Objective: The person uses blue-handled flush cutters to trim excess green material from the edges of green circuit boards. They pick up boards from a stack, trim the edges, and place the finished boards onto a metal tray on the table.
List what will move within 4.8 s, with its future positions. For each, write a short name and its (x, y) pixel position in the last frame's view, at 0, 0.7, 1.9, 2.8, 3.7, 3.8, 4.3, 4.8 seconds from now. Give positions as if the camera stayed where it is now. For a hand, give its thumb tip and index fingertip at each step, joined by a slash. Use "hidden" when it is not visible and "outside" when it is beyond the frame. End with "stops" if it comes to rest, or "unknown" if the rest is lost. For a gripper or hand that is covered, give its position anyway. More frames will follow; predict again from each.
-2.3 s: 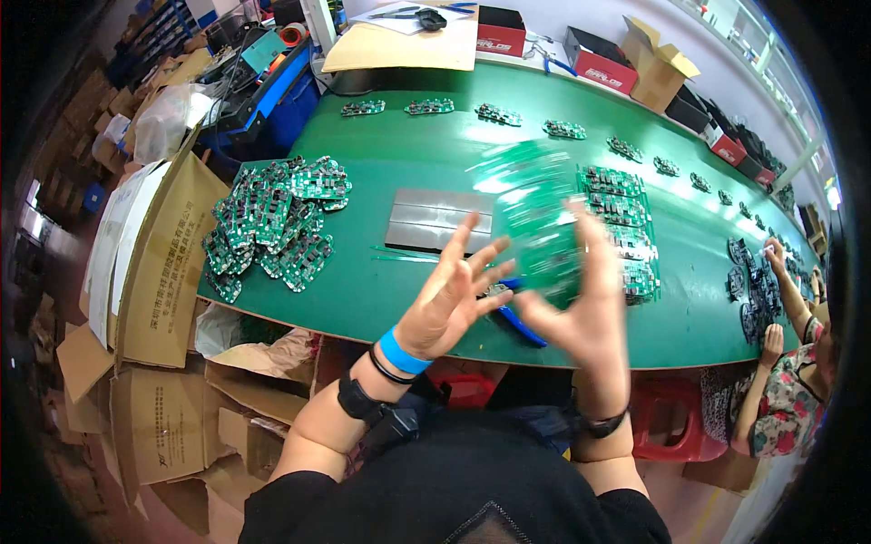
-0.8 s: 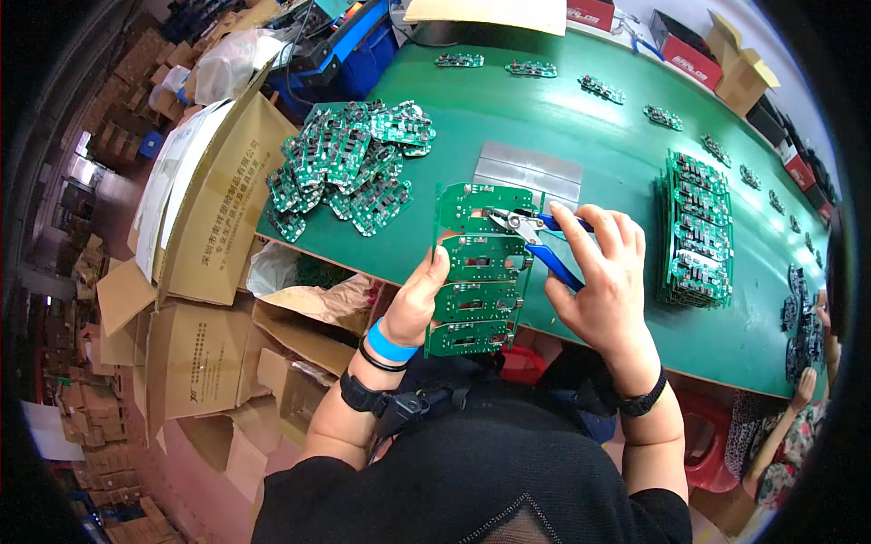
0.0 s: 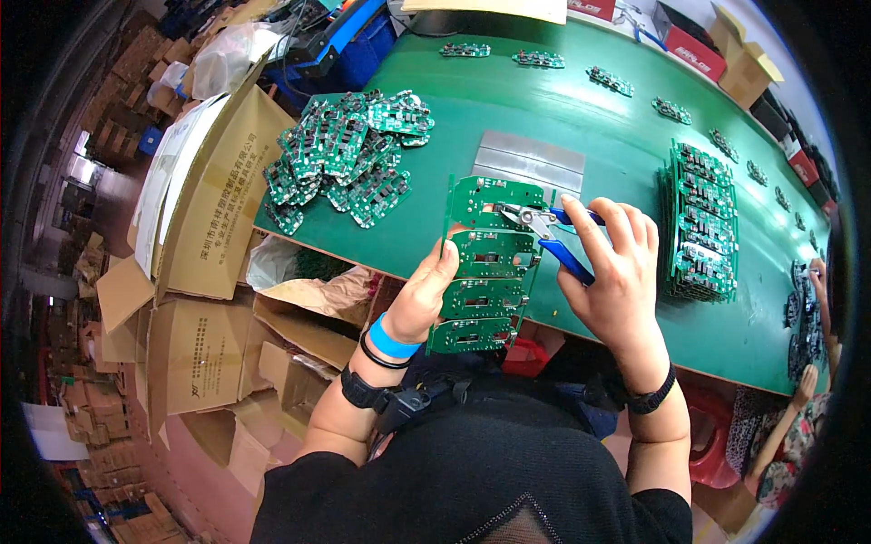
blue-handled flush cutters: (544, 226) (545, 225) (549, 250) (531, 248) (567, 242) (568, 242) (571, 240) (551, 255)
green four-board circuit panel: (490, 265) (492, 266) (461, 268) (486, 249) (470, 252) (465, 255) (470, 249) (484, 226)
left hand: (452, 236)/(486, 214) (453, 237)/(488, 215) (405, 226)/(473, 210) (435, 217)/(477, 196) (412, 216)/(472, 205) (407, 216)/(470, 207) (406, 210)/(482, 199) (425, 183)/(469, 166)
right hand: (579, 266)/(571, 200) (578, 264)/(570, 200) (567, 288)/(570, 233) (561, 288)/(558, 225) (578, 279)/(584, 224) (582, 280)/(590, 226) (585, 276)/(598, 222) unknown

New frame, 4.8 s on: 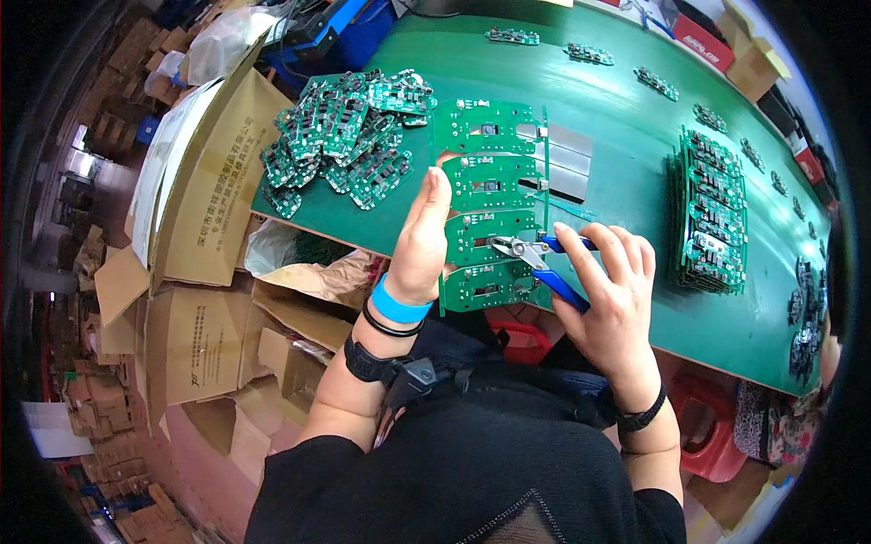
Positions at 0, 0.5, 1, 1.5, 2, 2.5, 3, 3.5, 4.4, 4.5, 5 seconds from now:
blue-handled flush cutters: (559, 239) (536, 254) (534, 251) (534, 251) (536, 255) (564, 223) (582, 252) (533, 274) stops
green four-board circuit panel: (490, 208) (487, 208) (485, 205) (486, 205) (488, 209) (465, 234) (473, 196) (480, 183) stops
left hand: (428, 162)/(474, 145) (428, 163)/(475, 144) (426, 159)/(471, 141) (427, 160)/(473, 142) (430, 162)/(481, 153) (413, 190)/(484, 178) (403, 157)/(476, 148) (415, 138)/(474, 130) (414, 135)/(471, 124) (421, 134)/(474, 126) (423, 136)/(474, 129)

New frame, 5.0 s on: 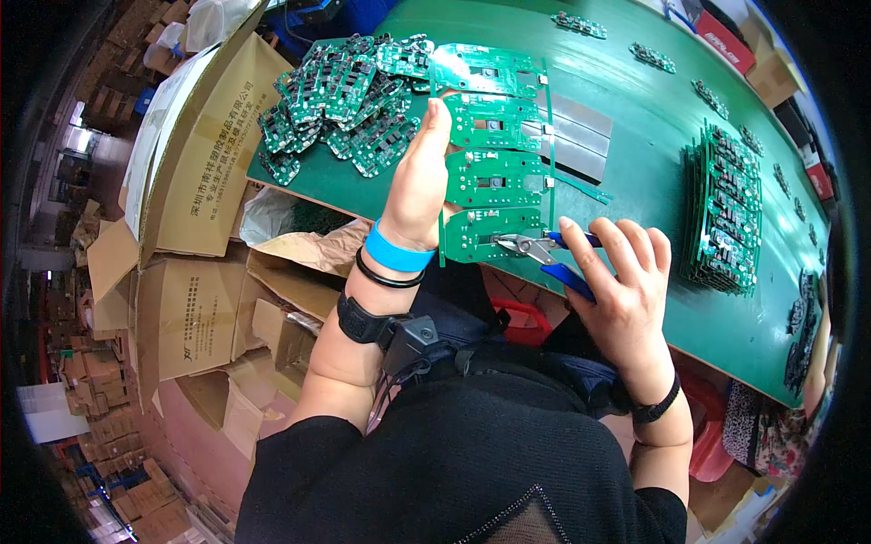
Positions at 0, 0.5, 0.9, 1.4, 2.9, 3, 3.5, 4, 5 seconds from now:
blue-handled flush cutters: (542, 250) (553, 247) (585, 211) (609, 250) (630, 234) stops
green four-board circuit panel: (495, 152) (491, 157) (478, 212) (483, 220) (575, 98) (576, 99) (566, 94) (539, 95) (559, 94)
left hand: (438, 101)/(493, 97) (422, 109)/(488, 106) (425, 164)/(499, 157) (433, 167)/(507, 162) (580, 85)/(595, 69) (580, 87)/(596, 71) (598, 78)/(589, 49) (577, 66)/(564, 69) (544, 79)/(542, 69)
right hand: (574, 286)/(568, 226) (574, 284)/(577, 225) (595, 249)/(608, 201) (614, 280)/(633, 231) (543, 201)/(548, 200) (550, 199)/(551, 199) (552, 199)/(547, 188) (610, 153)/(608, 155) (600, 93)/(601, 83)

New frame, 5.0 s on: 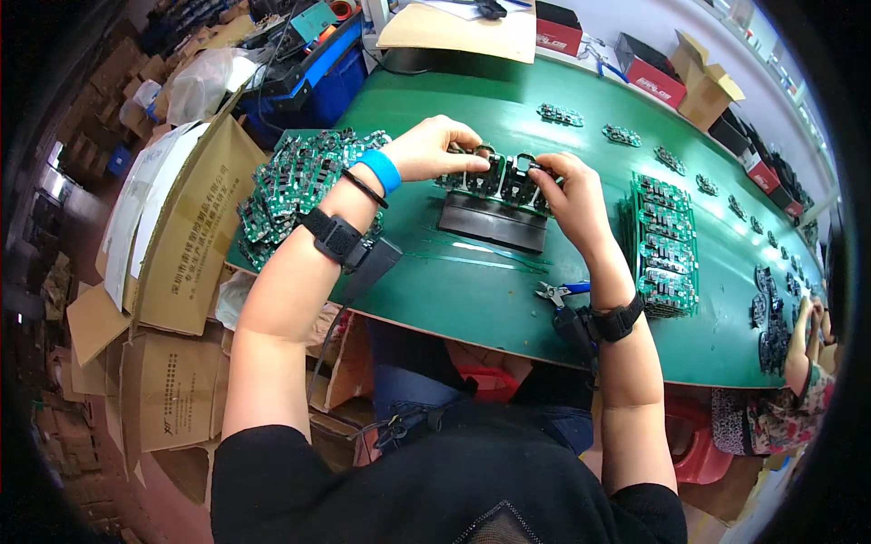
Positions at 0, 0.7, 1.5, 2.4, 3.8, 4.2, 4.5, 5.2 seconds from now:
small green circuit board: hidden hidden hidden (511, 106) (470, 89) stops
small green circuit board: hidden hidden hidden (497, 123) (397, 84) (404, 84) stops
pair of small green circuit boards: hidden hidden hidden (533, 263) (550, 254) (546, 244) (547, 231) (297, 159)
left hand: (484, 168)/(483, 157) (489, 158)/(484, 148) (498, 147)/(494, 143) (493, 89)/(473, 83) (380, 81)/(373, 77) (418, 60)/(406, 57) (545, 238)/(552, 188) (300, 161)/(295, 156)
right hand: (534, 173)/(535, 163) (536, 163)/(539, 152) (528, 158)/(540, 157) (526, 253)/(527, 238) (555, 225)/(555, 199) (558, 221)/(557, 197) (558, 217)/(568, 187) (642, 253)/(678, 210)

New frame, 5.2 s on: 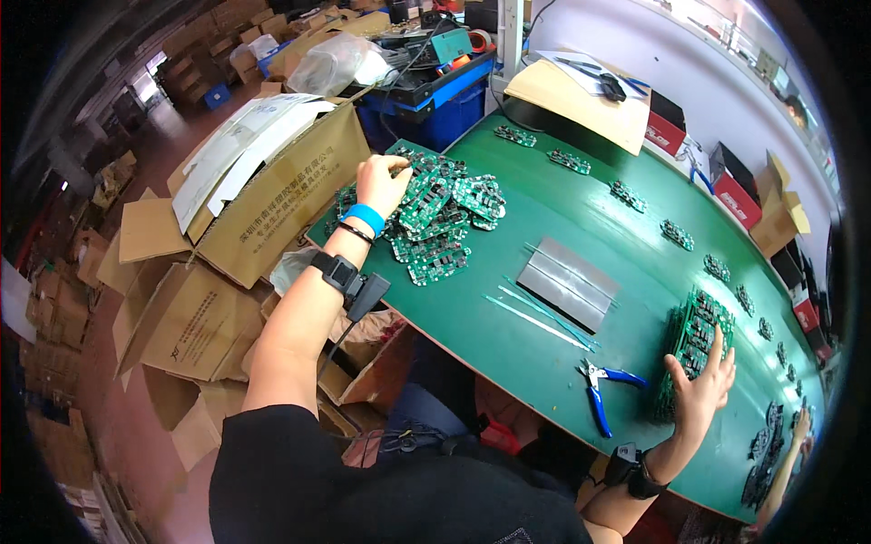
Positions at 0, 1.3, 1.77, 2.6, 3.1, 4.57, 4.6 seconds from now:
blue-handled flush cutters: (597, 379) (597, 379) (597, 379) (600, 371) (572, 333) (574, 354) (571, 353)
green four-board circuit panel: (702, 347) (562, 317) (553, 337) (515, 337) (519, 355) (485, 343) (486, 343)
left hand: (408, 173)/(405, 166) (538, 297)/(576, 297) (517, 292)/(555, 294) (484, 301)/(528, 305) (496, 322)/(525, 305) (462, 300)/(516, 309) (462, 299)/(516, 307)
right hand: (679, 360)/(722, 329) (524, 393)/(598, 315) (553, 409)/(562, 333) (583, 393)/(594, 359) (581, 369)/(601, 320) (578, 385)/(599, 345) (573, 387)/(595, 347)

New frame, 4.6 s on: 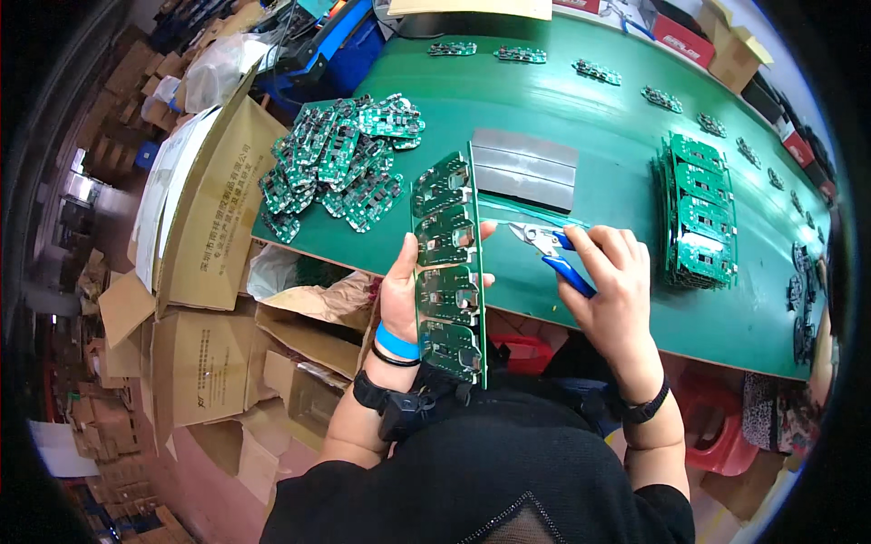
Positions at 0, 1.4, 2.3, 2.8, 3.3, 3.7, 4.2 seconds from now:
blue-handled flush cutters: (548, 245) (527, 254) (526, 254) (552, 244) (567, 241) (522, 275) (518, 272)
green four-board circuit panel: (449, 267) (479, 251) (482, 253) (453, 264) (472, 245) (474, 231) (471, 231)
left hand: (406, 230)/(466, 216) (426, 221)/(466, 201) (430, 222)/(465, 201) (407, 224)/(472, 210) (407, 214)/(475, 203) (417, 194)/(457, 176) (420, 196)/(456, 177)
right hand: (567, 282)/(572, 229) (557, 290)/(552, 226) (556, 288)/(551, 227) (574, 280)/(577, 229) (581, 278)/(592, 223) (551, 311)/(547, 244) (551, 308)/(544, 243)

